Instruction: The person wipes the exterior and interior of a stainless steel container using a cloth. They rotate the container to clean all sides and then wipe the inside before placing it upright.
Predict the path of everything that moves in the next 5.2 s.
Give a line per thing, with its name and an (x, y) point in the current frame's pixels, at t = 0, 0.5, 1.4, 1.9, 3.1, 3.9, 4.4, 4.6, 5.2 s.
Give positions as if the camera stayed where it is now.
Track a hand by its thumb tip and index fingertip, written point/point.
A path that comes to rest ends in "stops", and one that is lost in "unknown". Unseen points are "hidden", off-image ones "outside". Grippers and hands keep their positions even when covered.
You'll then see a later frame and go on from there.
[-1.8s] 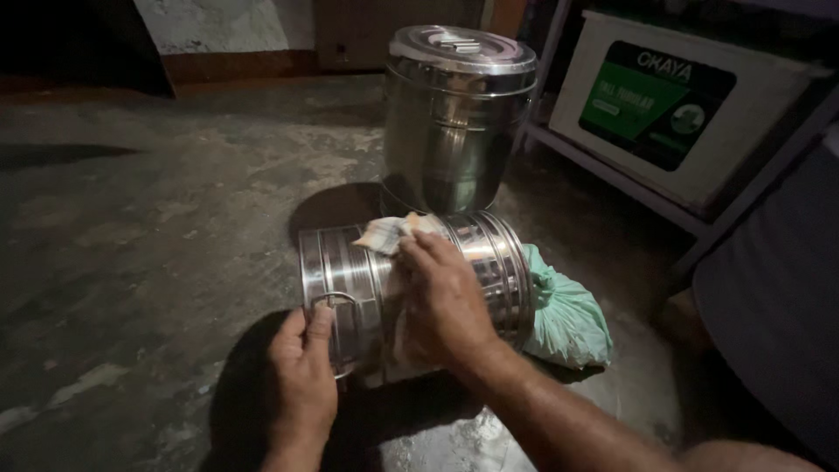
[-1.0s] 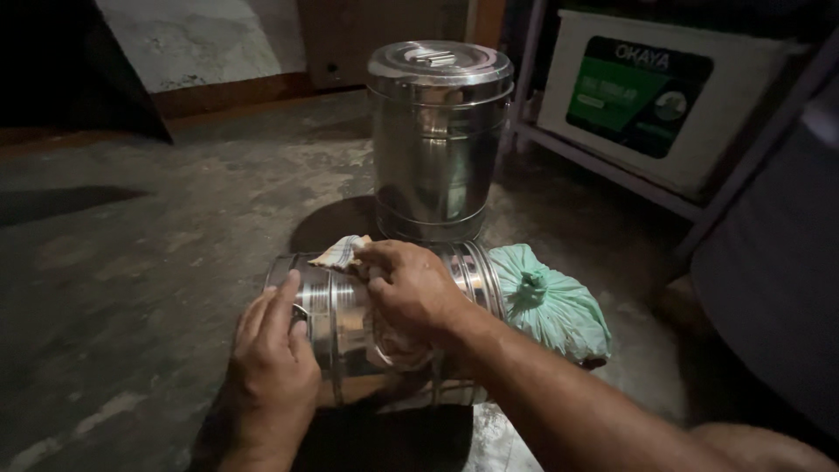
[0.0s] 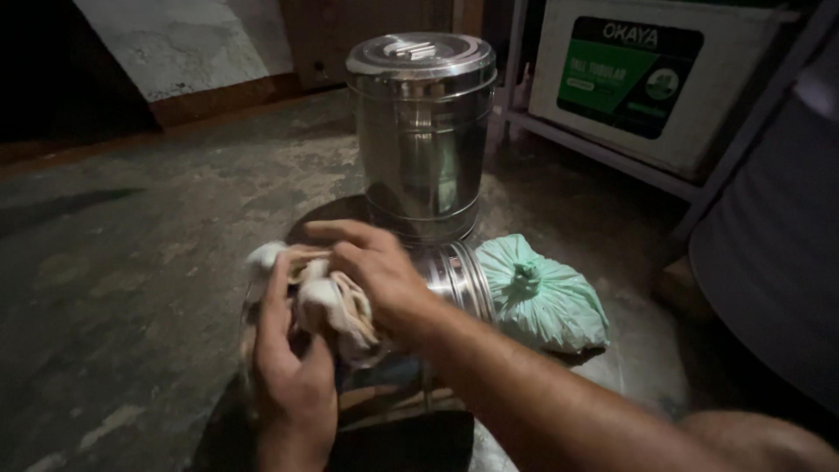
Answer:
white and orange cloth: (325, 296) (339, 289) (300, 278) (303, 305) (286, 253) (342, 235) (331, 263) (308, 273) (385, 253)
left hand: (322, 310)/(282, 259) (380, 328)/(348, 268) (312, 314)/(284, 257) (331, 374)/(305, 315) (292, 269)/(275, 252) (336, 319)/(310, 278) (267, 335)/(263, 259) (264, 328)/(238, 251) (349, 306)/(342, 264)
right hand: (338, 239)/(316, 232) (348, 229)/(332, 241) (318, 296)/(332, 289) (347, 289)/(329, 255) (324, 244)/(322, 247) (362, 233)/(353, 211) (341, 258)/(336, 234) (312, 344)/(291, 286) (377, 314)/(383, 251)

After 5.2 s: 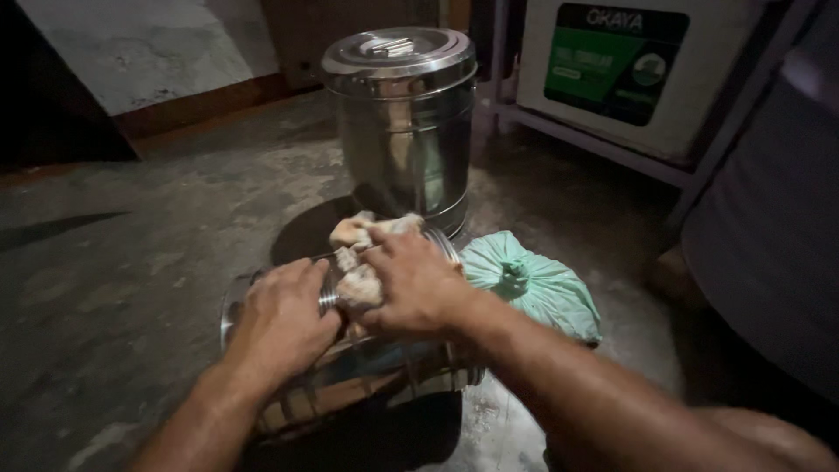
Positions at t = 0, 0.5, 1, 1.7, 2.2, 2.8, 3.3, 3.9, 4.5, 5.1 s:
ribbed stainless steel container: (354, 334) (350, 335) (341, 339) (343, 342) (346, 335) (350, 336) (364, 349) (373, 334) (373, 338) (365, 336)
white and orange cloth: (364, 254) (395, 234) (380, 250) (398, 250) (392, 256) (426, 235) (430, 232) (363, 259) stops
left hand: (330, 310)/(322, 268) (340, 294)/(325, 251) (334, 288)/(326, 254) (345, 289)/(331, 253) (347, 290)/(332, 251) (348, 290)/(334, 252) (356, 276)/(336, 268) (331, 279)/(325, 259) (330, 276)/(320, 260) (325, 269)/(317, 259)
right hand: (357, 318)/(363, 253) (386, 253)/(398, 238) (370, 286)/(380, 254) (384, 296)/(392, 245) (383, 315)/(388, 258) (409, 283)/(430, 240) (423, 243)/(439, 238) (359, 315)/(368, 263) stops

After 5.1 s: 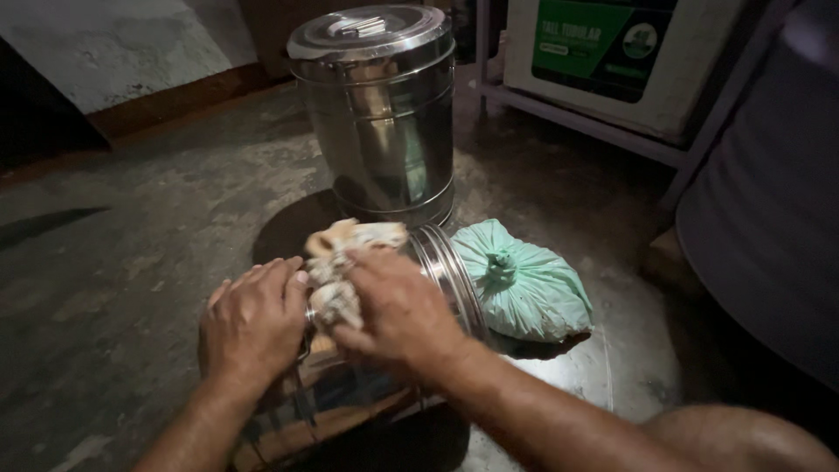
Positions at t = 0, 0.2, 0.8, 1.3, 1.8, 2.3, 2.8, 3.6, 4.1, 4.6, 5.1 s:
ribbed stainless steel container: (345, 341) (346, 343) (345, 346) (347, 343) (349, 344) (345, 340) (344, 339) (343, 339) (355, 336) (329, 333) (341, 332)
white and orange cloth: (340, 265) (332, 269) (337, 268) (363, 251) (280, 292) (346, 255) (331, 266) (371, 248) (321, 260) (315, 271) (268, 279)
left hand: (297, 272)/(290, 260) (290, 270)/(288, 264) (305, 289)/(297, 262) (288, 274)/(279, 235) (248, 265)/(249, 229) (275, 278)/(271, 230) (302, 279)/(298, 239) (309, 276)/(298, 243) (291, 246)/(290, 228) (292, 258)/(299, 207) (283, 292)/(268, 250)
right hand: (333, 328)/(343, 265) (335, 328)/(341, 264) (344, 327)/(346, 261) (360, 299)/(378, 248) (271, 389)/(259, 303) (351, 310)/(358, 275) (327, 339)/(331, 272) (358, 294)/(382, 245) (303, 305)/(322, 275) (333, 209)/(319, 219) (298, 279)/(301, 262)

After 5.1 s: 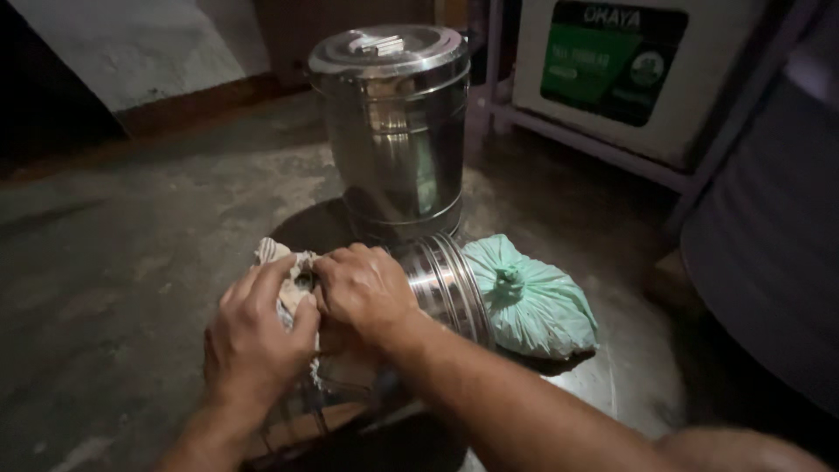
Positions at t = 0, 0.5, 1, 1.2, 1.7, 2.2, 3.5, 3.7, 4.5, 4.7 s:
white and orange cloth: (291, 286) (304, 291) (291, 314) (291, 319) (293, 324) (303, 303) (409, 252) (397, 237) (401, 243) (365, 253)
left hand: (304, 300)/(292, 258) (302, 284)/(286, 244) (294, 346)/(271, 282) (270, 311)/(246, 265) (312, 381)/(278, 313) (274, 278)/(258, 240) (268, 253)/(264, 223) (263, 270)/(255, 223) (303, 282)/(305, 237) (316, 285)/(322, 244)
right hand: (318, 288)/(321, 271) (318, 286)/(319, 267) (316, 285)/(322, 260) (317, 284)/(321, 267) (316, 283)/(321, 261) (316, 274)/(316, 253) (404, 214)/(401, 210) (340, 283)/(357, 250) (381, 294)/(387, 255) (348, 338)/(343, 276)

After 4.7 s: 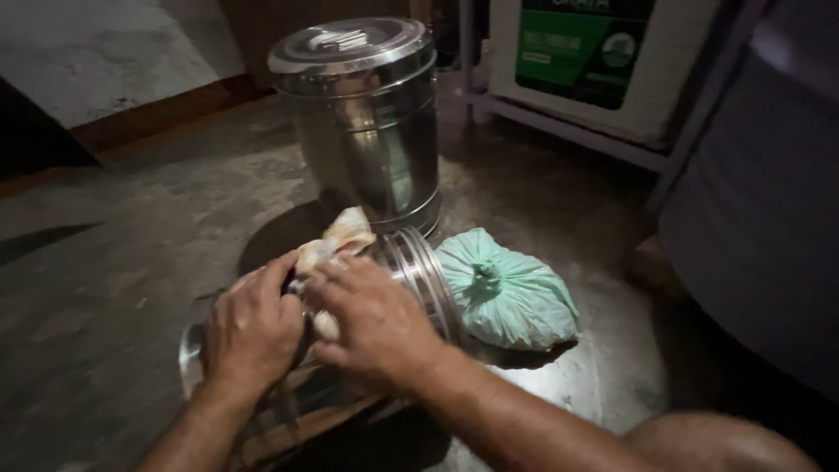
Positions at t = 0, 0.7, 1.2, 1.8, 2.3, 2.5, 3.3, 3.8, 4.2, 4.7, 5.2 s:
ribbed stainless steel container: (325, 346) (319, 347) (322, 346) (323, 346) (323, 345) (323, 340) (332, 347) (338, 342) (341, 343) (344, 337) (351, 334)
white and orange cloth: (332, 256) (342, 255) (366, 243) (384, 240) (383, 239) (381, 230) (380, 231) (364, 238) (310, 259) (292, 276) (309, 269)
left hand: (284, 291)/(289, 249) (314, 290)/(294, 262) (316, 291)/(296, 261) (316, 290)/(295, 259) (317, 284)/(296, 259) (316, 279)/(295, 258) (293, 306)/(257, 278) (286, 275)/(268, 265) (287, 287)/(270, 254) (268, 284)/(265, 264) (264, 273)/(265, 224)
right hand: (318, 344)/(310, 281) (322, 331)/(327, 264) (340, 313)/(350, 254) (369, 306)/(373, 286) (380, 294)/(385, 289) (388, 262)/(385, 240) (385, 261)/(385, 240) (348, 284)/(349, 253) (303, 319)/(304, 267) (287, 379)/(276, 295) (315, 333)/(321, 256)

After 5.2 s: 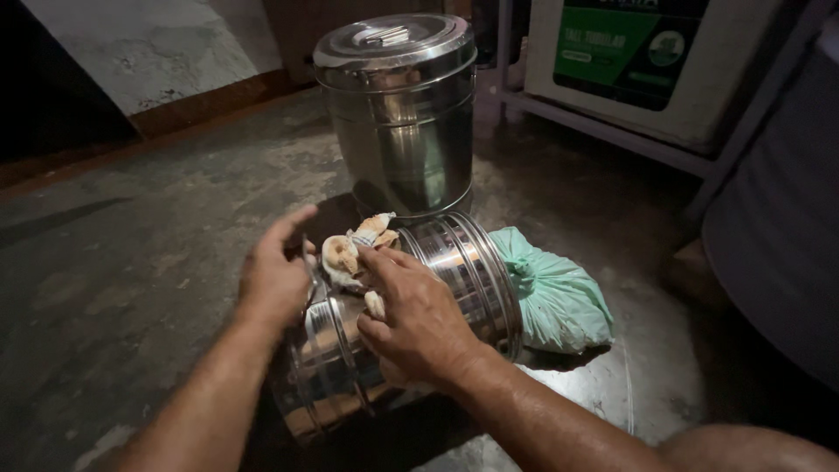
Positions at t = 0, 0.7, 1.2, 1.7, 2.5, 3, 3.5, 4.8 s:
white and orange cloth: (355, 256) (309, 286) (304, 331) (425, 284) (426, 247) (448, 237) (397, 249) (386, 253)
left hand: (308, 258)/(309, 210) (285, 243)/(298, 220) (291, 236)/(307, 223) (341, 251)/(337, 233) (353, 258)/(347, 241) (353, 260)/(345, 242) (347, 263)/(327, 241) (318, 279)/(279, 270)
right hand: (360, 319)/(367, 244) (327, 386)/(298, 333) (282, 446)/(247, 413) (410, 256)/(421, 230) (407, 287)/(411, 243) (443, 256)/(440, 233) (389, 308)/(379, 267) (371, 304)/(367, 273)

